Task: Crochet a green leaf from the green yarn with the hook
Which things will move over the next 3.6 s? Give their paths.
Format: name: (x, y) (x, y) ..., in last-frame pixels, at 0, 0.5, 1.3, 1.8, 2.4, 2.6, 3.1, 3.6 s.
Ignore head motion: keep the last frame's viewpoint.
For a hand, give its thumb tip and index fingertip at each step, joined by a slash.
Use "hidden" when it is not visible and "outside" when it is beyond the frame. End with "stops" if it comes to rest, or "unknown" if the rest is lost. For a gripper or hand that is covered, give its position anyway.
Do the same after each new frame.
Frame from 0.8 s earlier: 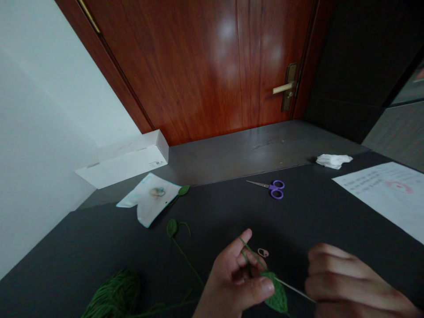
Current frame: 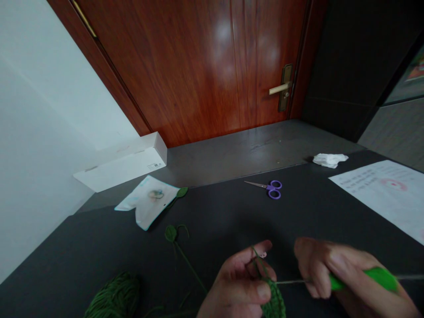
green-handled crochet hook: (358, 280) (317, 253) (358, 282) (334, 259) (340, 267) (318, 252) (323, 279) (320, 274)
green crochet leaf in progress: (274, 299) (277, 300) (280, 314) (280, 306) (282, 306) (276, 299) (278, 295) (281, 305)
left hand: (273, 295)/(274, 248) (278, 297)/(266, 244) outside/(287, 264) (285, 310)/(257, 236) (291, 314)/(254, 239) (287, 300)/(248, 232) (284, 293)/(246, 226) (235, 237)/(238, 228)
right hand: (323, 256)/(321, 304) (291, 230)/(296, 269) (324, 259)/outside (297, 232)/(308, 283) (301, 243)/(311, 296) (288, 229)/(297, 273) (287, 315)/(296, 287) outside/(301, 289)

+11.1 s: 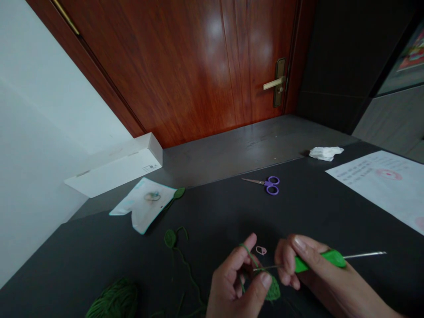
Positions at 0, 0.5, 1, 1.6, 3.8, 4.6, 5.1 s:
green-handled crochet hook: (318, 261) (302, 302) (370, 313) (320, 261) (335, 314) (314, 251) (344, 264)
green crochet leaf in progress: (271, 287) (280, 293) (281, 310) (276, 293) (280, 302) (274, 298) (282, 309)
left hand: (266, 271)/(253, 236) (277, 286)/(253, 238) (284, 317)/(271, 255) (275, 285)/(252, 235) (280, 295)/(267, 246) (272, 286)/(265, 243) (291, 316)/(290, 269)
right hand: (291, 238)/(288, 281) (282, 317)/(282, 313) (347, 301)/outside (295, 237)/(294, 279) outside (287, 230)/(295, 261) (308, 240)/(318, 301)

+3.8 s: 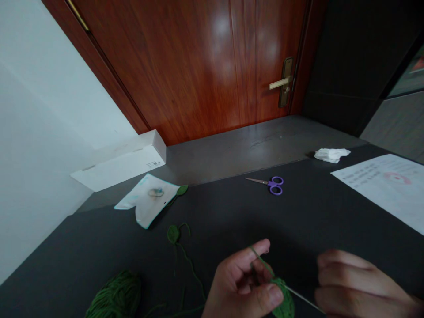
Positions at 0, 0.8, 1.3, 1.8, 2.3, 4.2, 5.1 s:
green-handled crochet hook: (338, 314) (318, 251) (349, 265) (420, 313) (341, 263) hidden (324, 259)
green crochet leaf in progress: (282, 299) (276, 296) (284, 306) hidden hidden (281, 304) (272, 287)
left hand: (283, 293)/(269, 245) (275, 283)/(268, 241) (293, 313)/(292, 268) unknown
right hand: outside (291, 230)/(298, 260) (312, 240)/(321, 300) (369, 317)/outside (305, 237)/(326, 301) unknown

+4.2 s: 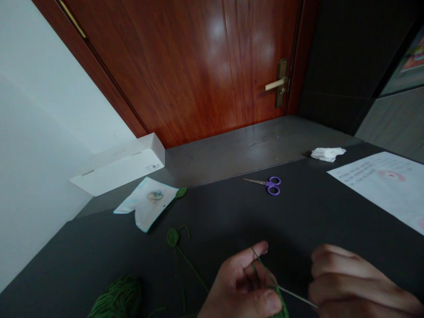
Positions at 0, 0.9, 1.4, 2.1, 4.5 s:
green-handled crochet hook: hidden (320, 258) (312, 253) (343, 271) (334, 312)
green crochet leaf in progress: (280, 304) (271, 287) (275, 285) (279, 292) (278, 299)
left hand: (282, 306)/(266, 246) (270, 275)/(253, 232) (270, 280)/(237, 228) (272, 286)/(243, 231) (274, 290)/(253, 233)

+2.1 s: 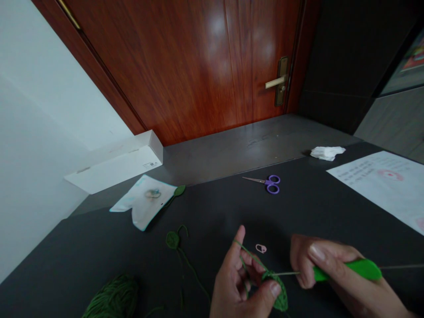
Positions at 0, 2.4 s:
green-handled crochet hook: (343, 271) (335, 313)
left hand: (271, 285)/(242, 230) (273, 290)/(251, 232)
right hand: (307, 249)/(309, 295) outside

